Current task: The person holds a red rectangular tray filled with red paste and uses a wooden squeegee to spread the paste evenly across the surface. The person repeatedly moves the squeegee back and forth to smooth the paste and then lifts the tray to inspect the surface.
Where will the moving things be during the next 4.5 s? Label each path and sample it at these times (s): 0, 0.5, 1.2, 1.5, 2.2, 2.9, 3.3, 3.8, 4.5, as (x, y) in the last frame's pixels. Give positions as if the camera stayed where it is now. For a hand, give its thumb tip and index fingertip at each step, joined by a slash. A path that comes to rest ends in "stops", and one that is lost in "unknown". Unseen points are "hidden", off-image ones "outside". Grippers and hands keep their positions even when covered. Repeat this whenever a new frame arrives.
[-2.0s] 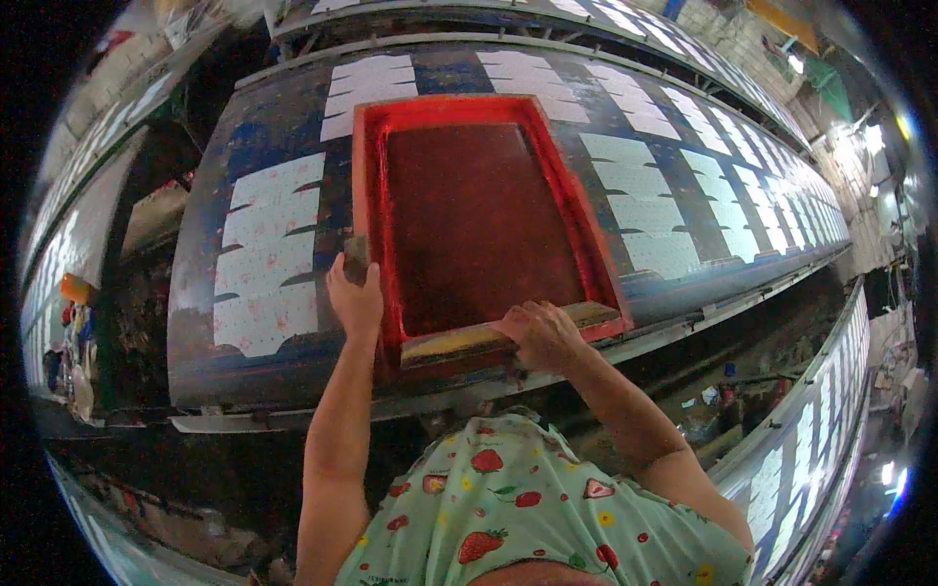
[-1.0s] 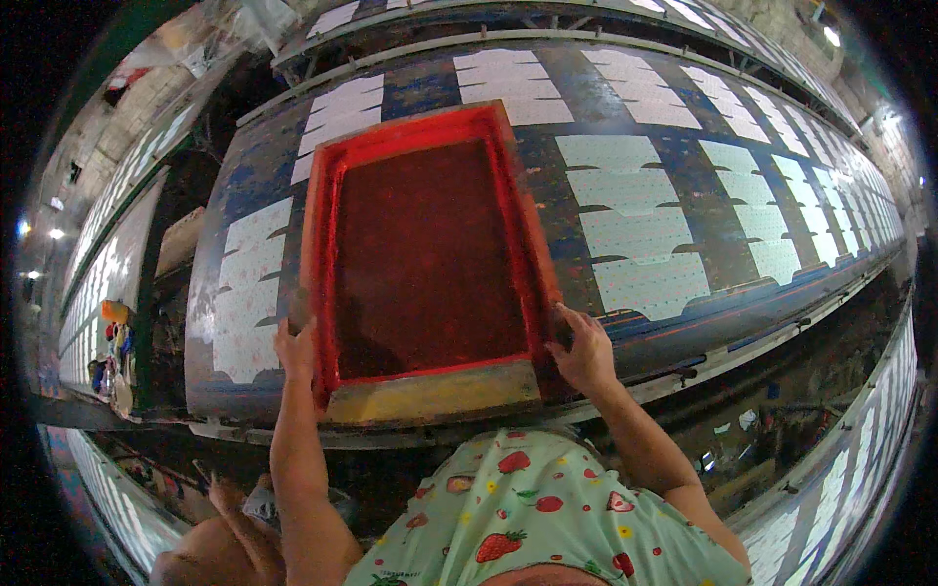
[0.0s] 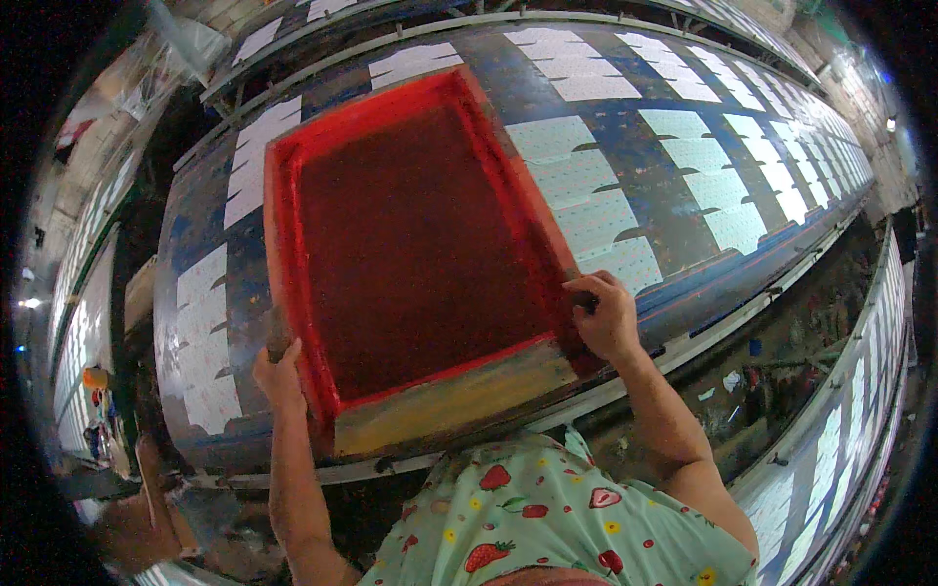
red rectangular screen-printing tray: (410, 249) (546, 218) (582, 214) (566, 215) (570, 228) (561, 215) (553, 208) (559, 222) (571, 222)
wooden squeegee: (454, 400) (591, 359) (614, 350) (620, 337) (625, 339) (541, 156) (513, 102) (522, 126) (613, 315)
left hand: (294, 343)/(281, 339) (426, 308)/(407, 305) (463, 297)/(442, 300) (477, 294)/(443, 293) (464, 279)/(438, 269) (450, 304)/(429, 293) (447, 311)/(428, 304) (447, 306)/(429, 304) (463, 276)/(426, 275)
right hand: (580, 309)/(569, 285) (679, 279)/(674, 263) (684, 310)/(685, 283) (659, 345)/(641, 330) (644, 348)/(624, 328) (551, 158)/(534, 146) (521, 100)/(504, 92) (530, 123)/(520, 117) (630, 318)/(614, 305)

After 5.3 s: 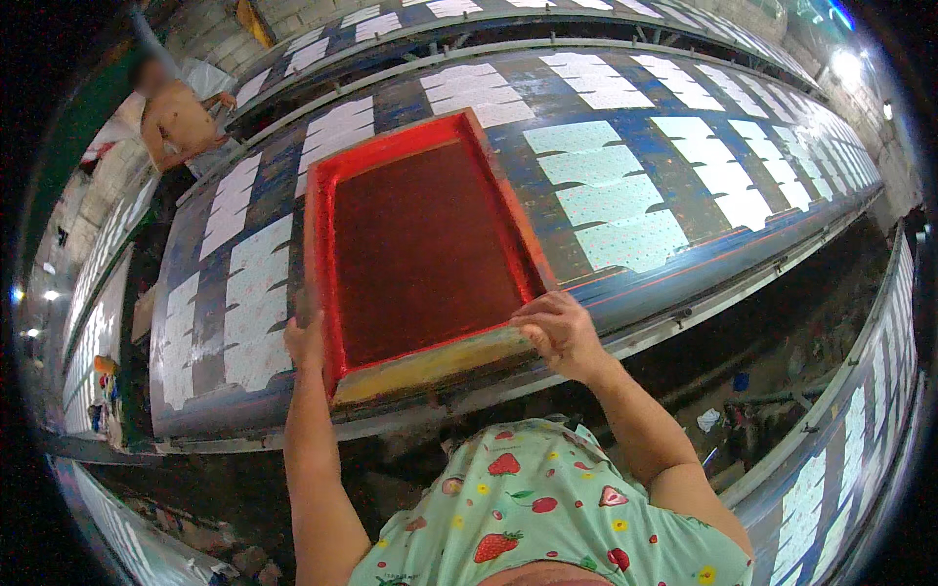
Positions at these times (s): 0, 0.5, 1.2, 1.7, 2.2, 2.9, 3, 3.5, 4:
red rectangular screen-printing tray: (419, 249) (422, 250) (431, 235) (546, 202) (605, 192) (601, 197) stops
wooden squeegee: (437, 366) (439, 375) (450, 366) (588, 324) (652, 306) (655, 289) (655, 286) (661, 290) (615, 210)
left hand: (320, 310)/(298, 314) (319, 316)/(305, 317) (313, 311)/(298, 311) (435, 272)/(409, 269) (511, 258)/(491, 254) (533, 253)/(508, 255) (538, 250)/(512, 253) (506, 208)/(503, 222) (498, 220)/(496, 233)
right hand: (521, 332)/(518, 325) (542, 303)/(547, 271) (564, 271)/(556, 254) (671, 250)/(663, 237) (712, 245)/(707, 234) (689, 294)/(671, 280) (680, 290)/(661, 277) (677, 298)/(659, 281) (628, 223)/(612, 202)

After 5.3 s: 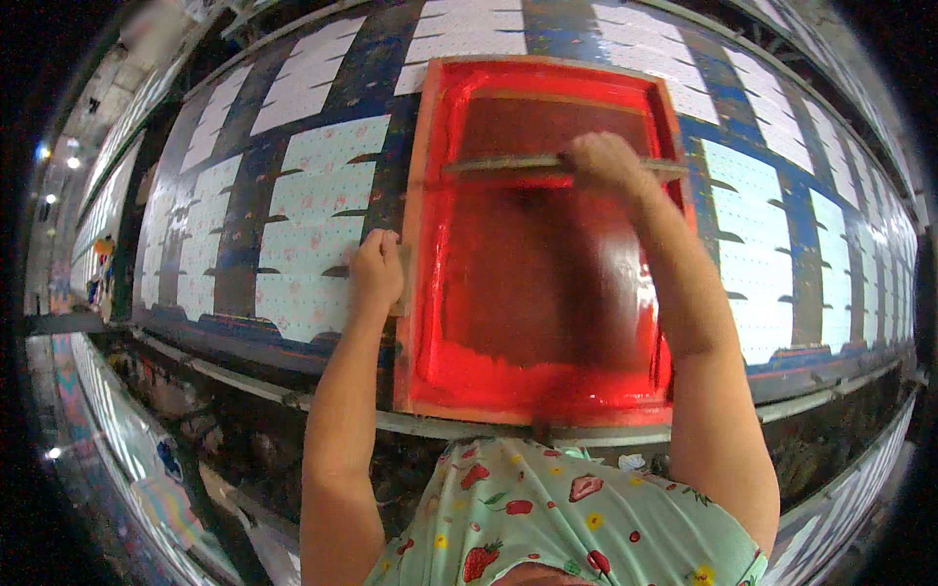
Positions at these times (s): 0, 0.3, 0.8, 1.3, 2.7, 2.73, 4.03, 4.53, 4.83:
red rectangular screen-printing tray: (545, 231) (553, 232) (562, 228) (567, 240) (686, 248) (696, 251) (747, 257) (759, 274) (759, 272)
wooden squeegee: (566, 166) (566, 302) (549, 397) (537, 383) (660, 397) (668, 395) (754, 385) stops
left hand: (389, 232)/(392, 236) (397, 219)/(397, 230) (398, 201)/(397, 208) (377, 217)/(371, 220) (453, 188)/(486, 224) (468, 189)/(498, 226) (648, 259)/(637, 261) (672, 280)/(648, 264) (672, 284)/(649, 267)
right hand: (571, 160)/(568, 156) (575, 311)/(562, 294) (528, 426)/(545, 390) (678, 356)/(692, 333) (764, 340)/(766, 325) (768, 341)/(770, 325) (770, 400)/(769, 382) (761, 399)/(760, 377) (760, 390)/(760, 369)

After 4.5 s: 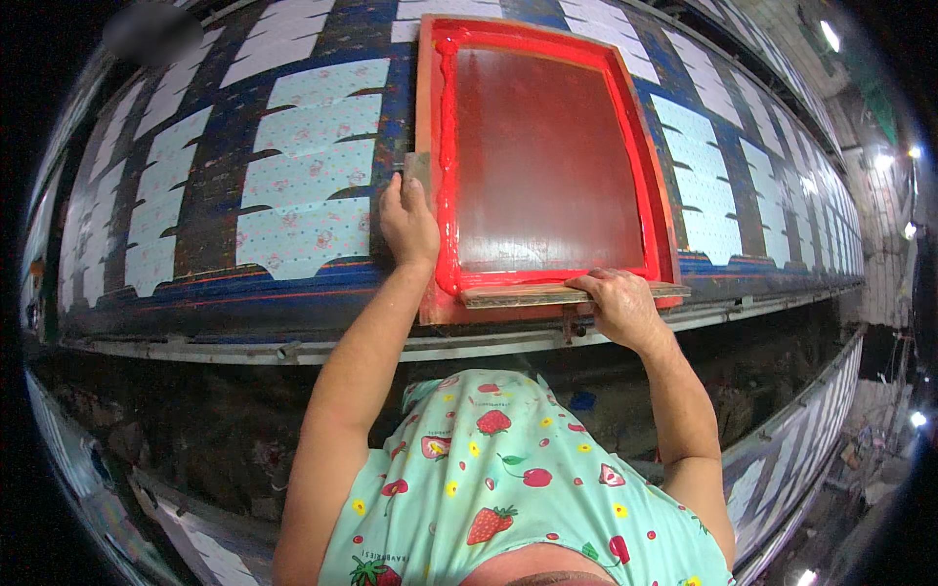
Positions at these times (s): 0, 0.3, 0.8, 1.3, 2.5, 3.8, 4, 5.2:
red rectangular screen-printing tray: (542, 161) (541, 159) (537, 155) (528, 151) (548, 164) (552, 163) (561, 159) (702, 187)
wooden squeegee: (575, 294) (567, 286) (547, 120) (538, 41) (563, 276) (551, 304) (557, 305) (706, 294)
left hand: (413, 181)/(398, 174) (411, 184)/(399, 177) (396, 201)/(387, 194) (389, 213)/(384, 208) (432, 183)/(392, 176) (396, 203)/(376, 199) (394, 202)/(376, 197) (626, 208)/(609, 199)
right hand: (586, 308)/(575, 280) (579, 296)/(566, 267) (558, 125)/(543, 112) (548, 45)/(536, 35) (575, 287)/(561, 265) (655, 254)/(659, 232) (666, 249)/(668, 233) (746, 264)/(749, 246)

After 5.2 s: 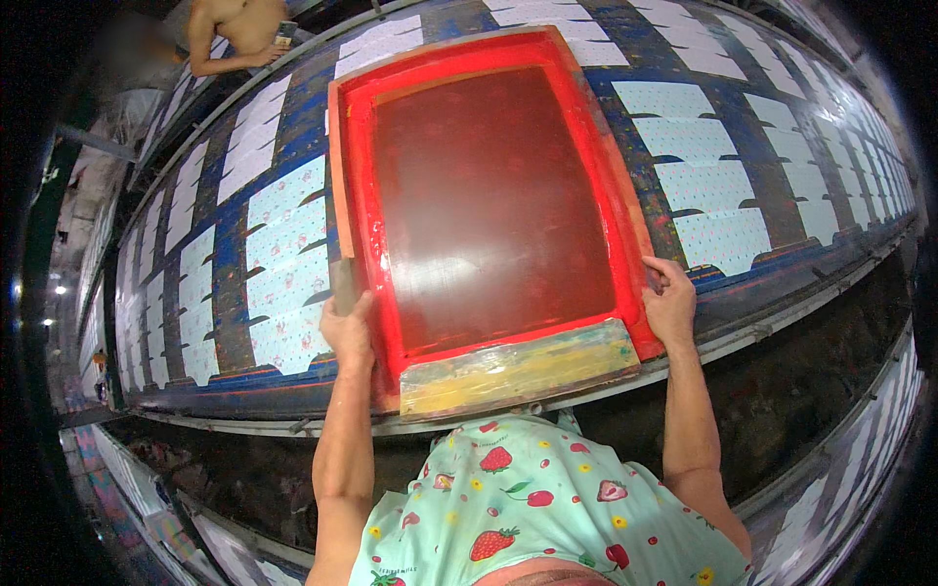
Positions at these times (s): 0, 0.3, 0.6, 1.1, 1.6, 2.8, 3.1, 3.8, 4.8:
red rectangular screen-printing tray: (490, 211) (498, 213) (498, 214) (469, 216) (477, 222) (480, 207) (491, 214) (488, 220) (503, 216)
wooden squeegee: (519, 371) (525, 369) (520, 369) (523, 344) (521, 355) (469, 76) (471, 100) (525, 331) (514, 357)
left hand: (368, 293)/(351, 290) (376, 292)/(358, 288) (385, 288)/(364, 286) (372, 275)/(358, 266) (370, 281)/(362, 264) (359, 310)/(352, 294) (357, 306)/(350, 289) (380, 267)/(350, 262) (367, 281)/(352, 278)
right hand: (648, 290)/(647, 259) (644, 291)/(649, 256) (567, 397)/(547, 362) (541, 355)/(523, 334) (542, 359)/(516, 337) (478, 74)/(461, 71) (482, 101)/(469, 99) (537, 336)/(516, 322) (652, 299)/(656, 276)

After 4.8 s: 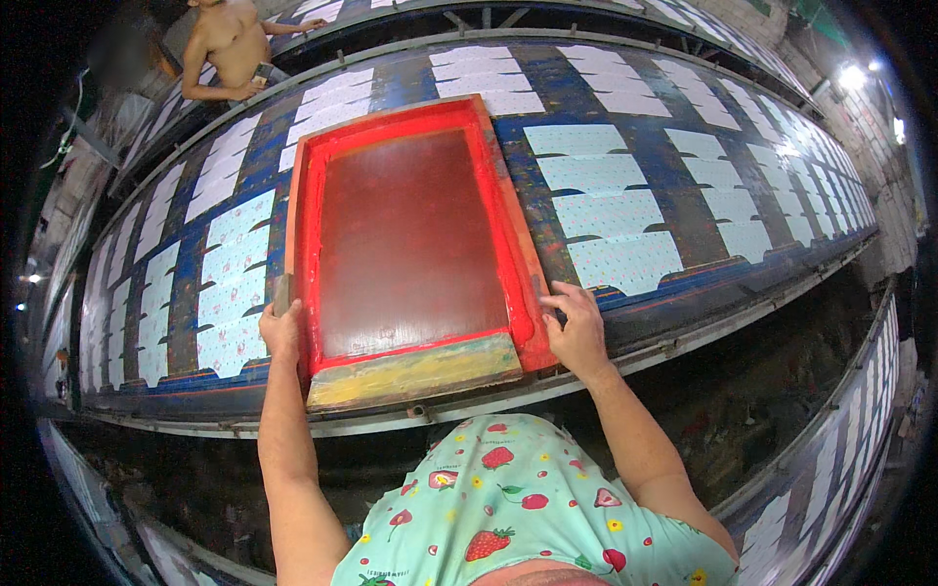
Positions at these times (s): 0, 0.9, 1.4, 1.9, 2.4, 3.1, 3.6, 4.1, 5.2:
red rectangular screen-printing tray: (407, 246) (417, 235) (537, 206) (600, 204) (614, 208) (602, 204) (601, 204) (600, 204) (597, 214)
wooden squeegee: (415, 374) (422, 376) (560, 342) (627, 329) (637, 326) (642, 305) (647, 309) (596, 172) (595, 171)
left hand: (298, 302)/(287, 299) (295, 303)/(287, 300) (403, 271)/(387, 268) (487, 266)/(467, 260) (503, 264)/(485, 259) (525, 238)/(497, 245) (512, 241)/(497, 242) (497, 256)/(485, 255) (495, 251)/(481, 258)
right hand: (543, 318)/(545, 295) (555, 293)/(548, 265) (659, 268)/(657, 244) (700, 268)/(700, 244) (706, 271)/(707, 247) (667, 306)/(644, 294) (671, 312)/(646, 295) (607, 174)/(591, 167) (606, 173)/(594, 169)

